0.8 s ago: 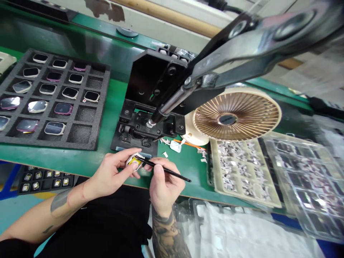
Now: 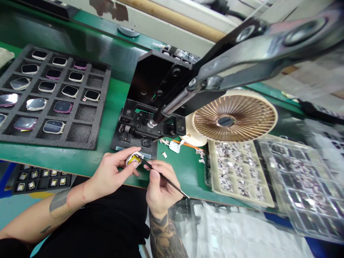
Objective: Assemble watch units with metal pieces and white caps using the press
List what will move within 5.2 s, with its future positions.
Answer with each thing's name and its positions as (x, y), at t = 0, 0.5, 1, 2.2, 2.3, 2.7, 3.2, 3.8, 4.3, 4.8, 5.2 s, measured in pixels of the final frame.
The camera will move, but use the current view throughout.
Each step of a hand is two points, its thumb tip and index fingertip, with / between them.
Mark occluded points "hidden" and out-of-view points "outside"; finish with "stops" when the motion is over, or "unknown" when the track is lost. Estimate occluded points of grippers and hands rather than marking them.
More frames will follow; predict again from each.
black tweezers: (164, 177) (173, 175) (243, 222) (185, 168) stops
watch unit with yellow battery: (133, 160) (131, 153) (128, 152) (136, 166) (137, 166) (138, 165) (144, 170) (137, 169) (134, 164) (132, 159) (137, 158)
white watch cap: hidden hidden hidden hidden hidden hidden hidden hidden hidden (232, 245) (166, 182)
small metal piece: hidden hidden hidden hidden hidden (241, 174) (156, 174) hidden hidden hidden hidden
left hand: (137, 164)/(141, 148) (135, 156)/(136, 142) (131, 153)/(130, 142) (136, 171)/(137, 160) (136, 171)/(137, 160) (137, 167)/(138, 160) (145, 173)/(148, 171) (141, 170)/(133, 176) unknown
right hand: (151, 169)/(151, 167) (166, 174)/(165, 170) (226, 218)/(212, 218) (226, 159)/(222, 156) (229, 158)/(226, 158) (235, 174)/(231, 171) (156, 173)/(157, 171) (136, 176)/(139, 165) (217, 226)/(212, 217) (228, 249)/(233, 233) (169, 189)/(175, 186)

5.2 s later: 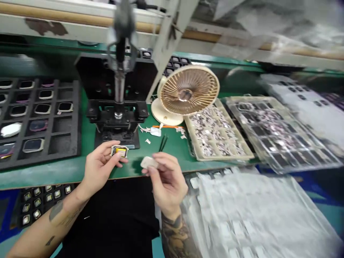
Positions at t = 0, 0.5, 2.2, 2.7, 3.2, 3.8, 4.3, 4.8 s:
watch unit with yellow battery: (119, 151) (119, 148) hidden hidden hidden hidden hidden (123, 160)
watch unit with yellow battery: hidden hidden outside outside (41, 120) (67, 92) (67, 96) (67, 96)
white watch cap: (149, 163) (124, 153) hidden hidden (169, 151) (167, 152) (158, 154) (123, 159)
left hand: (123, 153)/(121, 143) (117, 154)/(120, 139) (8, 27)/(11, 13) outside (27, 100)/(63, 116) (75, 102)/(71, 92) (98, 159)/(107, 143) (121, 163)/(123, 161)
right hand: (154, 169)/(156, 163) (128, 159)/(123, 147) unknown

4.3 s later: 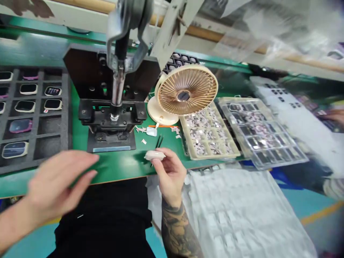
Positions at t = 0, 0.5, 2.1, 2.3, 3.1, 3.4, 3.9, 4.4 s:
black tweezers: (159, 143) (159, 143) (159, 143) (161, 146) (170, 161) (145, 162) (140, 163) (138, 162)
press lever with red handle: (131, 14) (131, 14) hidden (134, 102) (164, 104) stops
watch unit with yellow battery: hidden (119, 163) (113, 132) hidden hidden hidden hidden hidden
watch unit with yellow battery: (53, 105) (53, 105) (53, 105) (58, 105) (77, 151) (110, 151) stops
white watch cap: (154, 156) (118, 162) (112, 131) hidden hidden hidden hidden hidden
left hand: (92, 165)/(102, 150) (117, 166)/(118, 164) (46, 119)/(57, 112) (57, 108)/(60, 107) (80, 146)/(92, 146) (116, 151)/(117, 146) (116, 153)/(117, 149) (115, 155)/(116, 143)
right hand: (153, 157)/(155, 149) (123, 162)/(121, 161) unknown

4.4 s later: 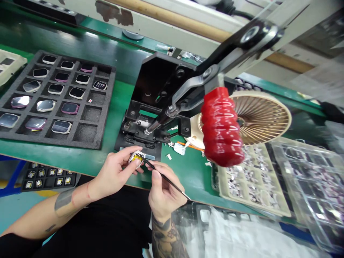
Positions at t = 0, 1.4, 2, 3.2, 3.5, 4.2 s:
black tweezers: (168, 179) outside (188, 175) stops
watch unit with yellow battery: (137, 158) (140, 167) (137, 166) (138, 166) (138, 169) (144, 174)
small metal piece: hidden hidden hidden hidden (269, 177) (149, 173)
left hand: (141, 161)/(143, 149) (140, 166)/(140, 161) (136, 168)/(137, 162) (136, 169)/(135, 161) (137, 172)/(136, 164) (147, 176)/(145, 178)
right hand: (152, 172)/(153, 168) (296, 229)/(301, 226) (243, 183)/(236, 171) (253, 174)/(247, 171) (271, 178)/(263, 174) (151, 171)/(148, 170)

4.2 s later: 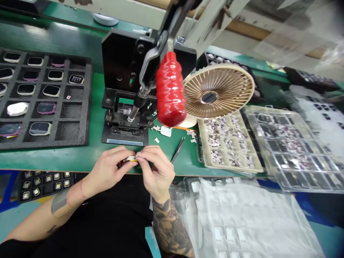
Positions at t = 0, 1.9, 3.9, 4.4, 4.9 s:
press lever with red handle: (171, 91) hidden (219, 71) outside outside
watch unit with yellow battery: (132, 159) (125, 152) (121, 149) (118, 156) (102, 146)
white watch cap: hidden (261, 234) (121, 147) (119, 154) (102, 143)
left hand: (136, 161)/(135, 163) (128, 158)/(127, 143) (130, 157)/(119, 142) (119, 160)/(116, 150) (104, 149)/(102, 140)
right hand: (139, 156)/(135, 155) (253, 231)/(264, 224) unknown

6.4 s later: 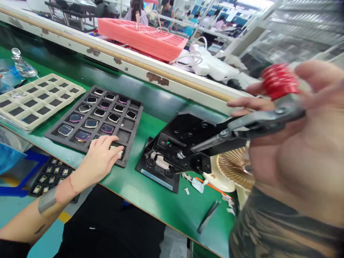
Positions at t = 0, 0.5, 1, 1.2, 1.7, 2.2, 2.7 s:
black tweezers: (209, 216) (212, 214) (214, 212) (230, 228) (190, 211) (179, 206) (180, 199)
press lever with red handle: hidden (225, 164) (233, 169) stops
watch unit with yellow battery: (131, 114) (131, 113) (116, 135) (106, 149) (151, 181) (153, 184) (153, 186)
left hand: (117, 152)/(121, 148) (134, 116)/(132, 115) unknown

